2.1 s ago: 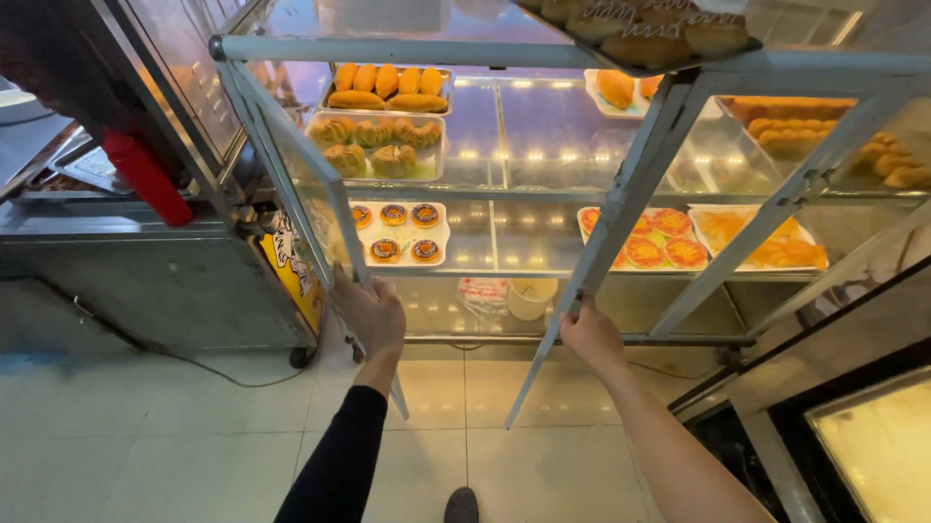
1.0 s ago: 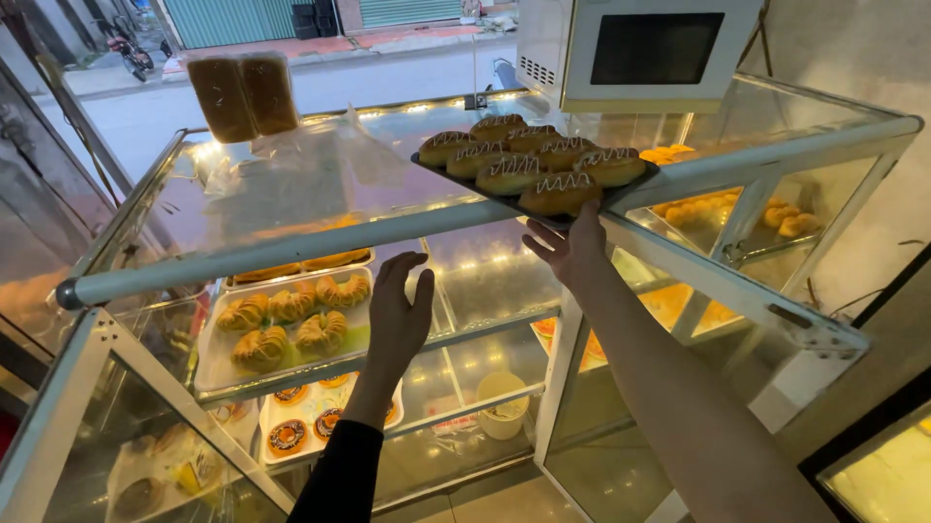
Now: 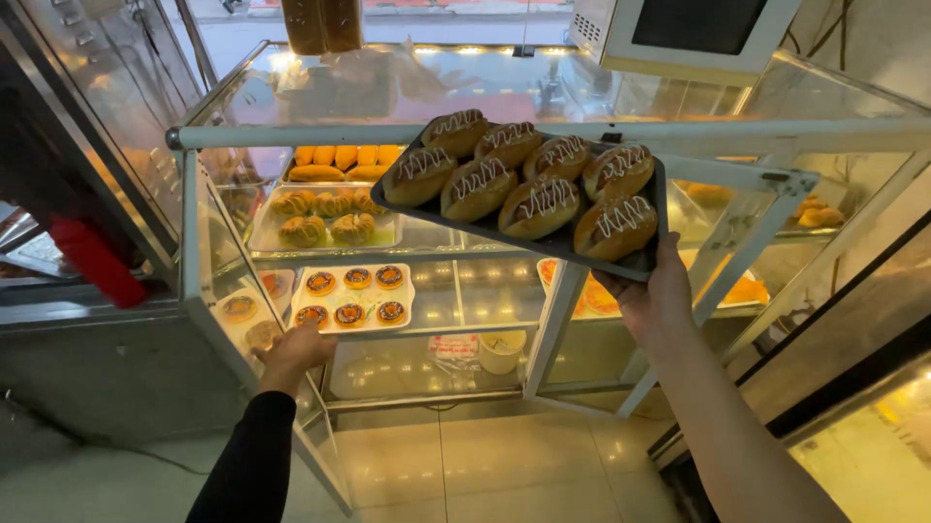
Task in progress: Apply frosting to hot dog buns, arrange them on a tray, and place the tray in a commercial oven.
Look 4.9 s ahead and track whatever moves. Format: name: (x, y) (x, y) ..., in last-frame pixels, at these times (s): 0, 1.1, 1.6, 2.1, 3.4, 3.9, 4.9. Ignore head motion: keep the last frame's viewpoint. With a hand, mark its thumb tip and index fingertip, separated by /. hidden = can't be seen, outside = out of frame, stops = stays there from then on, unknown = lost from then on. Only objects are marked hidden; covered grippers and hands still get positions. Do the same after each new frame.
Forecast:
right-hinged glass cabinet door: (676, 298) (676, 298) (676, 298) (676, 298) (676, 298) (671, 384) (655, 417)
small tray of frosted hot dog buns: (524, 190) (446, 362) (429, 353) (433, 352) (510, 370) stops
left hand: (339, 340)/(310, 322) (349, 392)/(371, 399) (359, 380)/(376, 389) (364, 390)/(373, 402) (490, 398)/(491, 401) (616, 371)/(614, 362) (519, 346)/(513, 333)
right hand: (676, 235)/(633, 224) (560, 380)/(528, 384) (509, 376)/(498, 379) (508, 368)/(498, 376) (556, 381)/(536, 381) (701, 322)/(730, 288) (649, 328)/(653, 306)

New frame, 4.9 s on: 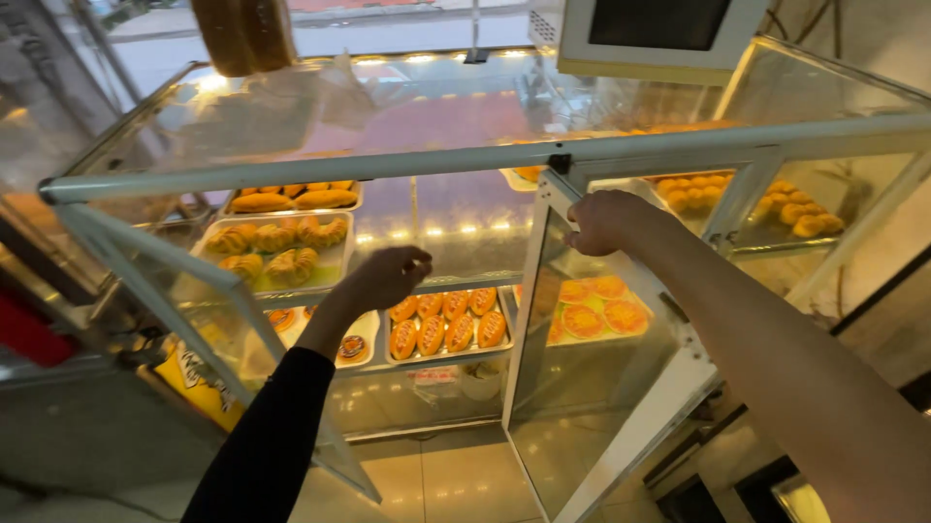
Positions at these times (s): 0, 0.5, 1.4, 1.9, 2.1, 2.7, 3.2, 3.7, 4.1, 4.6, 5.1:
left-hinged glass cabinet door: (218, 341) (233, 328) (258, 231) (259, 219) (258, 223) (305, 217) hidden hidden hidden hidden hidden
right-hinged glass cabinet door: (604, 363) (478, 328) (450, 252) (441, 234) (444, 239) (429, 246) hidden hidden hidden hidden hidden
left hand: (425, 269)/(426, 261) (247, 243)/(251, 234) (368, 161)/(371, 129) (382, 161)/(388, 135) (379, 163)/(387, 139) (551, 299)/(571, 261) outside unknown
right hand: (567, 246)/(576, 226) (457, 250)/(488, 234) (415, 184)/(437, 125) (422, 168)/(452, 136) (425, 176)/(458, 143) (568, 277)/(521, 263) outside unknown

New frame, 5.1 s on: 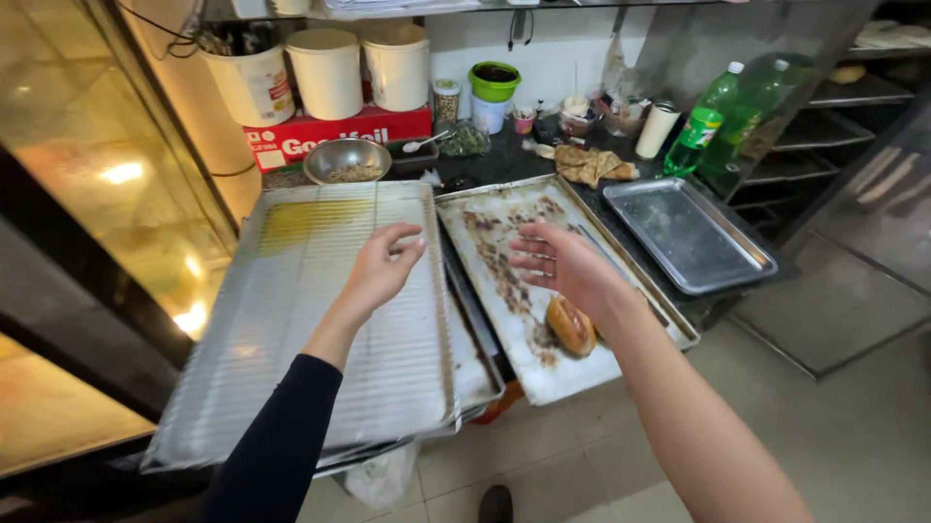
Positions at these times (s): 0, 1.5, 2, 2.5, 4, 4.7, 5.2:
long knife with dark handle: hidden (665, 230) (665, 230) (665, 230) (621, 256) (607, 265) (607, 265)
left hand: (423, 240)/(419, 226) (667, 257)/(649, 263) (633, 248)/(617, 250) (528, 306)/(512, 308) (537, 290)/(523, 286) (496, 357)/(478, 373) (517, 341)/(508, 370)
right hand: (541, 223)/(519, 232) (706, 199)/(698, 207) (672, 192)/(660, 202) (598, 256)/(606, 266) (628, 261)/(644, 271) (624, 277)/(630, 296) (651, 248)/(647, 268)

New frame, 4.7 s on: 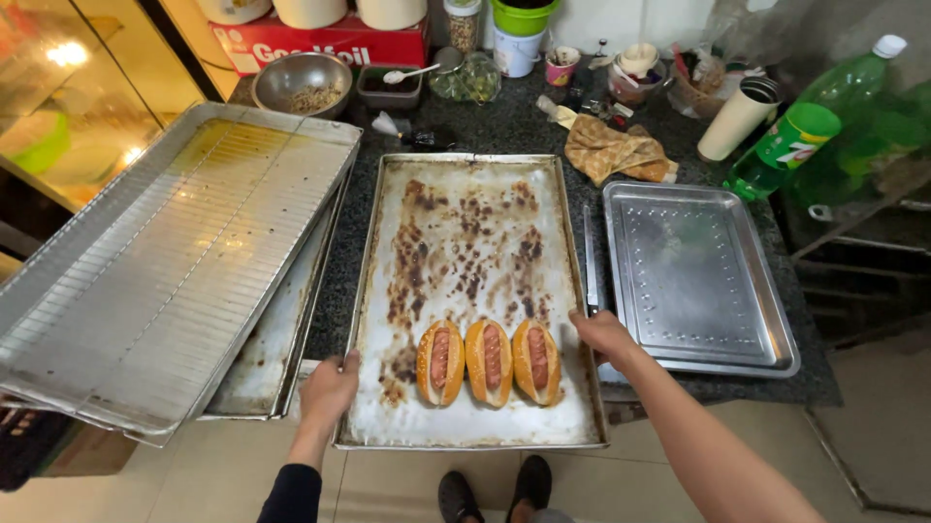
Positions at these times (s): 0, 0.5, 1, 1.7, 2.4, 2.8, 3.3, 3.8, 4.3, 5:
large baking sheet with three hot dog buns: (470, 291) (486, 297) (557, 304) (582, 303) (621, 347) (763, 447) outside outside outside outside
left hand: (354, 353)/(340, 359) (366, 349)/(358, 372) (440, 389)/(427, 412) (462, 368)/(445, 390) (489, 401)/(469, 416) (627, 512)/(593, 512) outside outside outside/(908, 499) outside/(890, 436)
right hand: (570, 313)/(577, 336) (613, 291)/(610, 312) (710, 290)/(685, 306) (739, 290)/(713, 313) (797, 374)/(756, 385) outside/(922, 511) outside outside outside outside

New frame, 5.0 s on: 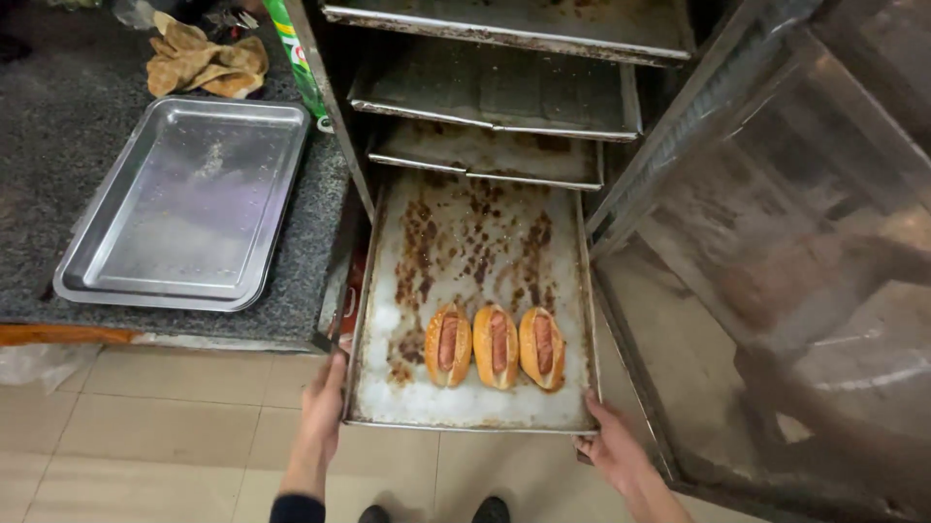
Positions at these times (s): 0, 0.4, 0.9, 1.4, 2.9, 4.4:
large baking sheet with three hot dog buns: (477, 291) (489, 263) (491, 235) (499, 229) (500, 218) (470, 215)
shiny empty steel tray: (189, 200) (189, 200) (189, 200) (189, 200) (189, 200) (164, 207)
left hand: (340, 359)/(348, 355) (397, 359)/(401, 350) (409, 264)/(414, 261) (424, 226)/(428, 236) (427, 209)/(430, 225) (73, 229)/(61, 225)
right hand: (590, 395)/(582, 396) (604, 374)/(596, 373) (592, 293)/(578, 293) (599, 248)/(595, 257) (590, 234)/(587, 247) (255, 232)/(273, 235)

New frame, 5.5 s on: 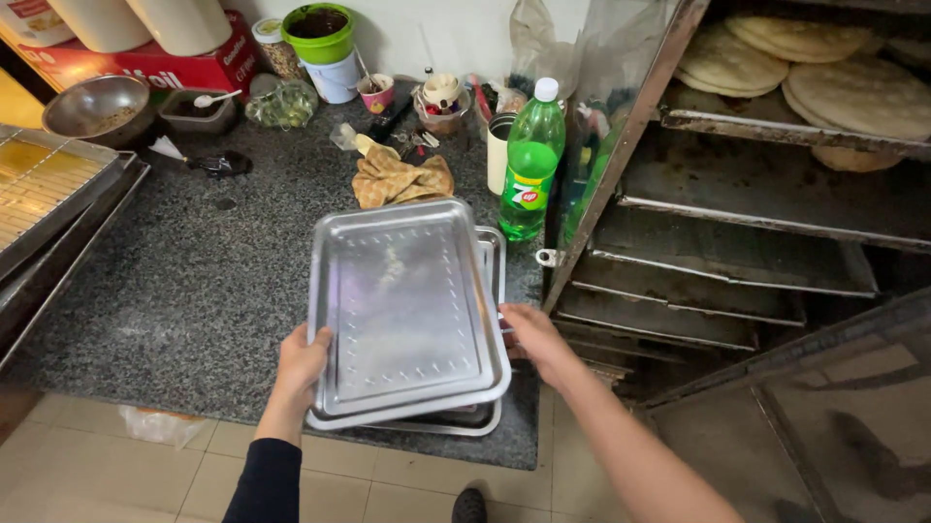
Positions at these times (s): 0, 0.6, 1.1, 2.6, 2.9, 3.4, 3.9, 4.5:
shiny empty steel tray: (404, 309) (309, 295) (237, 271) (211, 252) stops
shiny empty steel tray: (473, 415) (426, 334) (418, 326) (421, 334) stops
tan patterned cloth: (402, 177) (402, 177) (402, 177) (402, 177) (402, 177) (391, 181) (395, 176) (394, 232)
left hand: (329, 329)/(320, 324) (255, 339)/(257, 336) (239, 318)/(228, 328) (350, 275)/(341, 260) (429, 216)/(433, 189) (360, 175)/(374, 147) (384, 151)/(378, 130) (371, 192)/(361, 158)
right hand: (504, 307)/(496, 312) (490, 327)/(497, 330) (490, 321)/(493, 325) (458, 264)/(454, 263) (427, 208)/(388, 210) (449, 162)/(424, 173) (441, 174)/(436, 180) (415, 174)/(382, 193)

